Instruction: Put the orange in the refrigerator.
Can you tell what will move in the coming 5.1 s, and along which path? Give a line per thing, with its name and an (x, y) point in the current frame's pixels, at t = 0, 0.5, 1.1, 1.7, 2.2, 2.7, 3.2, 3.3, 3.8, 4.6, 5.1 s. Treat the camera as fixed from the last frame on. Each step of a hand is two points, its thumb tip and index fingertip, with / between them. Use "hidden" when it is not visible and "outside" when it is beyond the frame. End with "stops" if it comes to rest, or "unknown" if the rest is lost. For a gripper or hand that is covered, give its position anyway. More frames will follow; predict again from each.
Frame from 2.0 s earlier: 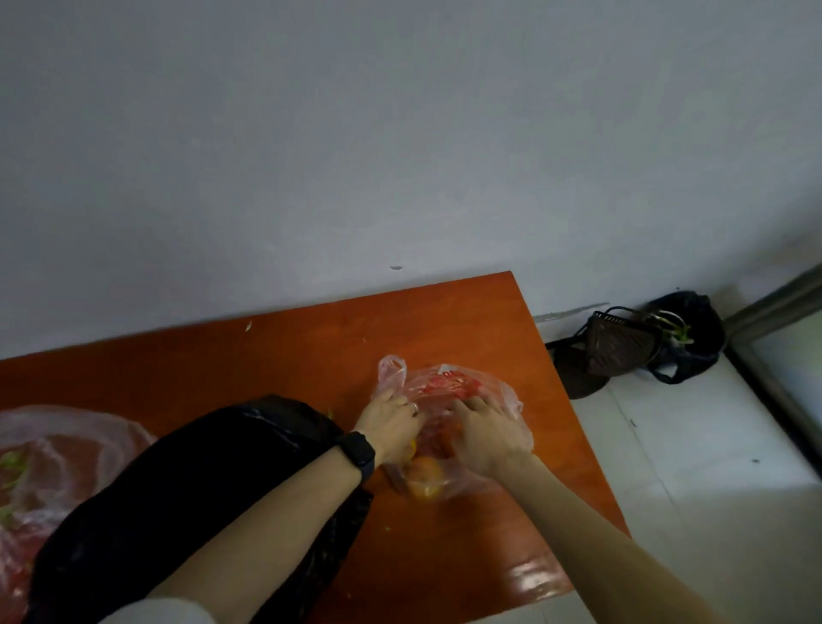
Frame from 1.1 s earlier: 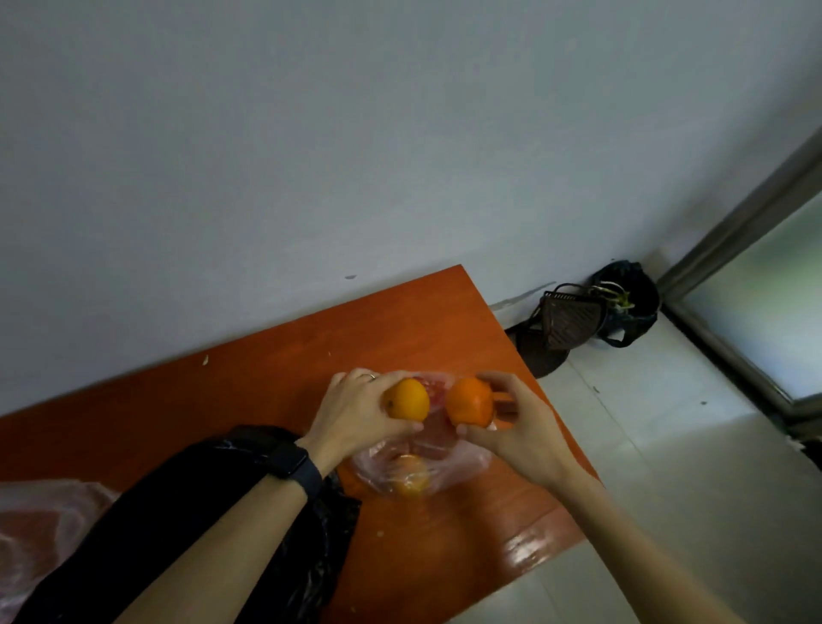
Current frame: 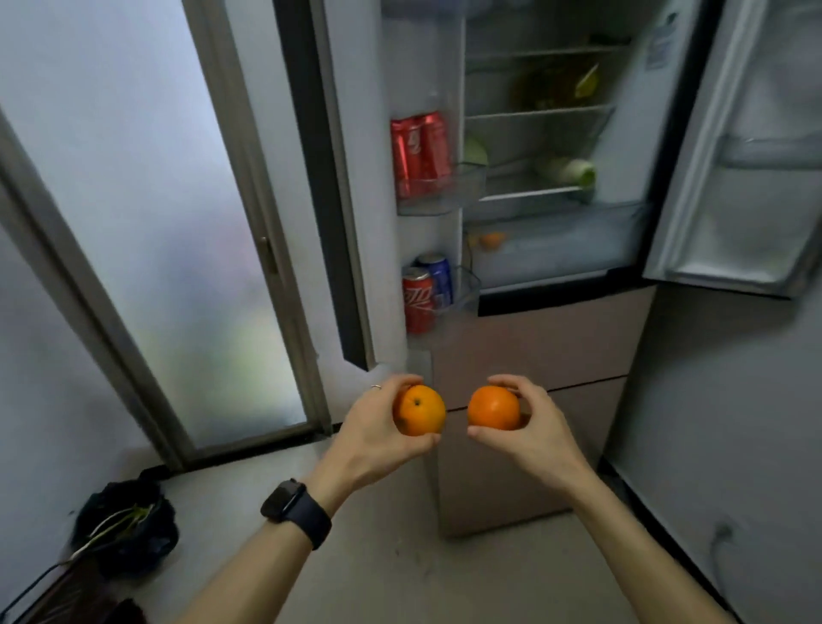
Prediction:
yellowish orange: (420, 410) (543, 214) (522, 166) (480, 238) (478, 248) (479, 247) (491, 245) (491, 245) (491, 245) hidden hidden
deep orange-colored orange: (493, 409) (591, 229) (566, 160) (505, 235) (499, 246) (502, 245) (502, 245) (502, 245) (502, 245) hidden hidden
left hand: (440, 442)/(423, 383) (558, 239)/(537, 203) (530, 182)/(511, 163) (485, 245)/(475, 234) (481, 256)/(473, 242) (484, 253)/(473, 241) (528, 199)/(515, 191) (540, 199)/(529, 189) (529, 378)/(509, 364) unknown
right hand: (466, 436)/(486, 383) (564, 249)/(583, 209) (554, 180)/(557, 148) (510, 244)/(498, 233) (506, 253)/(487, 241) (516, 242)/(497, 233) (559, 198)/(551, 196) (576, 190)/(568, 186) (574, 341)/(549, 335) unknown

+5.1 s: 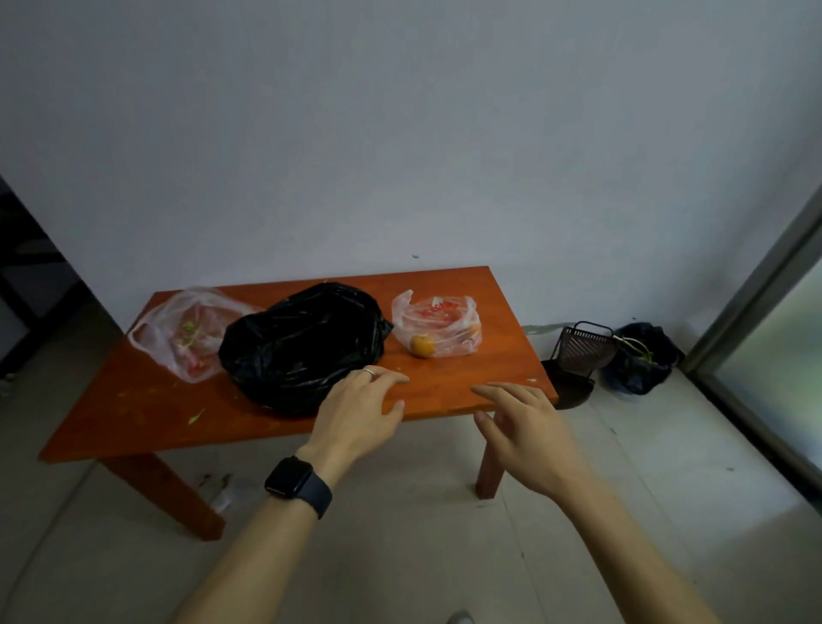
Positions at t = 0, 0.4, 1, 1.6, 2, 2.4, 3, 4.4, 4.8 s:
yellowish orange: (423, 345) (423, 345) (423, 345) (427, 341) (426, 344) (426, 319) (497, 290) hidden hidden
orange with blemishes: hidden hidden hidden (459, 318) (457, 320) (450, 298) (525, 307) hidden hidden
left hand: (402, 397)/(407, 370) (417, 332)/(420, 318) (423, 304)/(428, 304) (424, 336)/(432, 331) (423, 341)/(428, 333) (431, 322)/(432, 309) (499, 295)/(511, 281) unknown
right hand: (478, 415)/(474, 386) (473, 337)/(469, 322) (446, 297)/(444, 299) (460, 321)/(463, 314) (459, 325)/(463, 315) (445, 306)/(457, 292) (512, 313)/(534, 303) unknown

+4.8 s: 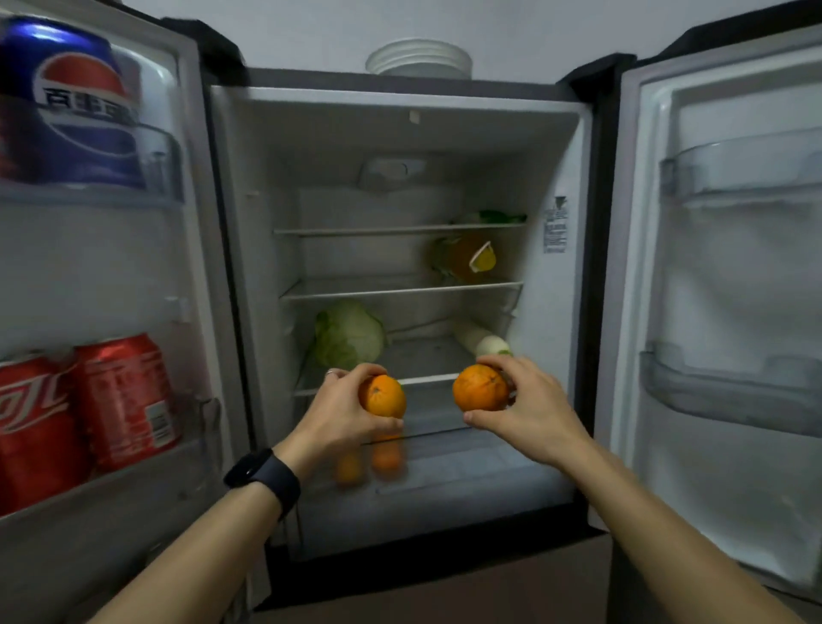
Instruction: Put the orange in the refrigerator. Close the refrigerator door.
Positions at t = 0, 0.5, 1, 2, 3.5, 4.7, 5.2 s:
yellowish orange: (383, 398) (419, 421) (423, 430) (420, 430) (440, 416) stops
orange with blemishes: (480, 390) (459, 418) (447, 419) (446, 427) (466, 413) stops
clear plastic fridge drawer: (430, 479) (430, 479) (430, 479) (430, 479) (447, 472) (412, 410) (420, 427)
left hand: (402, 426)/(386, 370) (427, 434)/(419, 406) (427, 441)/(423, 414) (423, 438)/(412, 412) (398, 465)/(385, 436) (380, 399)/(370, 386) (414, 426)/(410, 399)
right hand: (464, 417)/(476, 355) (456, 431)/(456, 407) (448, 428)/(449, 409) (443, 437)/(446, 407) (480, 449)/(485, 421) (443, 392)/(450, 376) (473, 410)/(469, 399)

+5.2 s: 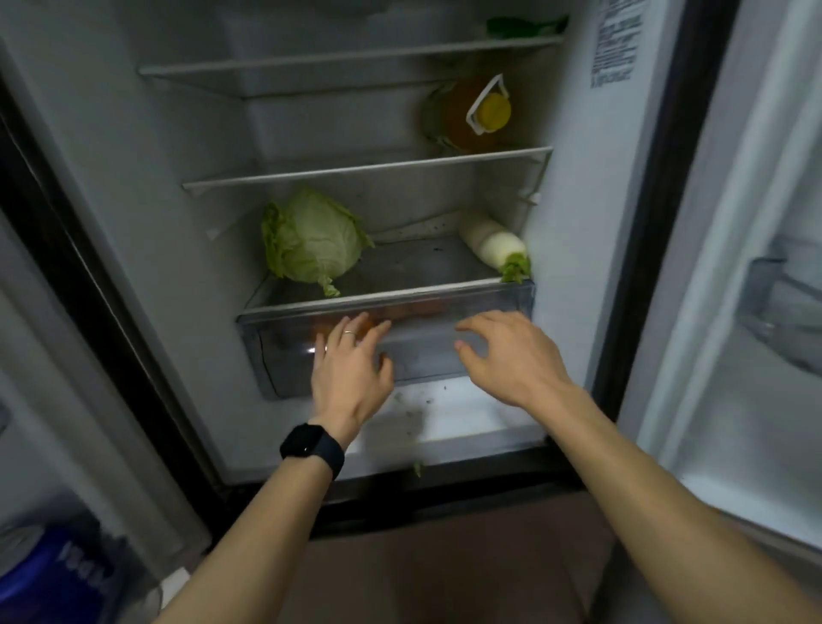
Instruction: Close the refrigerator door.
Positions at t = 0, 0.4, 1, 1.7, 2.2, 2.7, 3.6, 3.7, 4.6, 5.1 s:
right refrigerator door with empty shelves: (751, 296) (751, 296) (815, 117) outside (754, 268) (644, 226) (606, 218) (581, 232) stops
left refrigerator door with can shelves: (71, 450) (71, 450) (71, 450) (71, 450) (71, 450) (71, 450) (71, 450) (71, 450) (71, 450) outside
left hand: (385, 356)/(382, 321) (579, 518)/(583, 460) outside outside (703, 485)/(616, 367) (544, 434)/(444, 340) (425, 379)/(393, 311) (407, 430)/(392, 366) outside outside
right hand: (459, 339)/(457, 321) (717, 559)/(691, 516) outside outside outside (502, 569)/(533, 455) (487, 481)/(472, 406) (486, 501)/(467, 428) outside outside

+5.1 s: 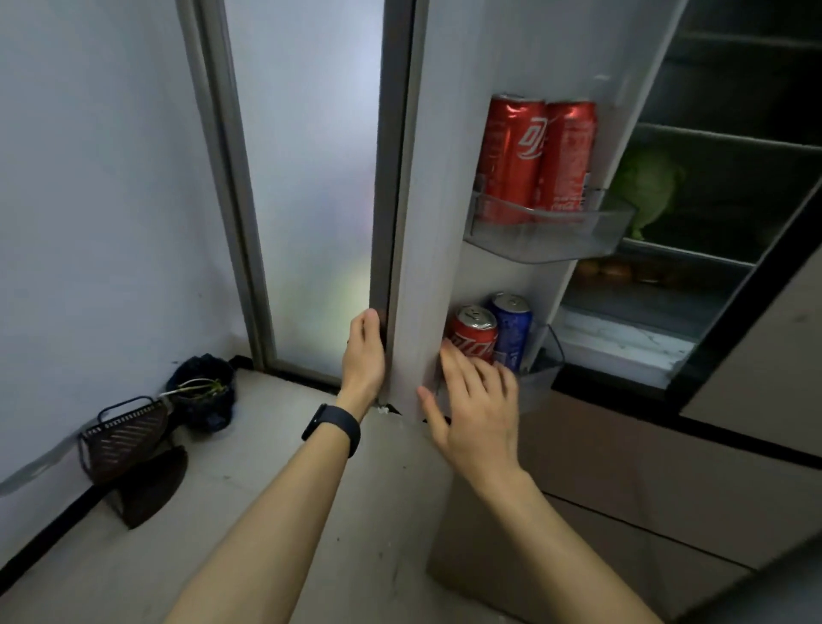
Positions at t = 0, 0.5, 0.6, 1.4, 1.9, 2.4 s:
left refrigerator door with can shelves: (495, 154) (611, 244) (663, 256) (715, 143) (689, 145) (666, 154)
left hand: (375, 307)/(385, 314) (502, 419)/(491, 406) (548, 439)/(543, 422) (820, 312)/outside (807, 288)/outside (796, 269)/outside
right hand: (424, 386)/(448, 346) (602, 456)/(635, 410) (626, 470)/(675, 423) (681, 411)/(740, 367) (686, 398)/(754, 353) (690, 382)/(757, 355)

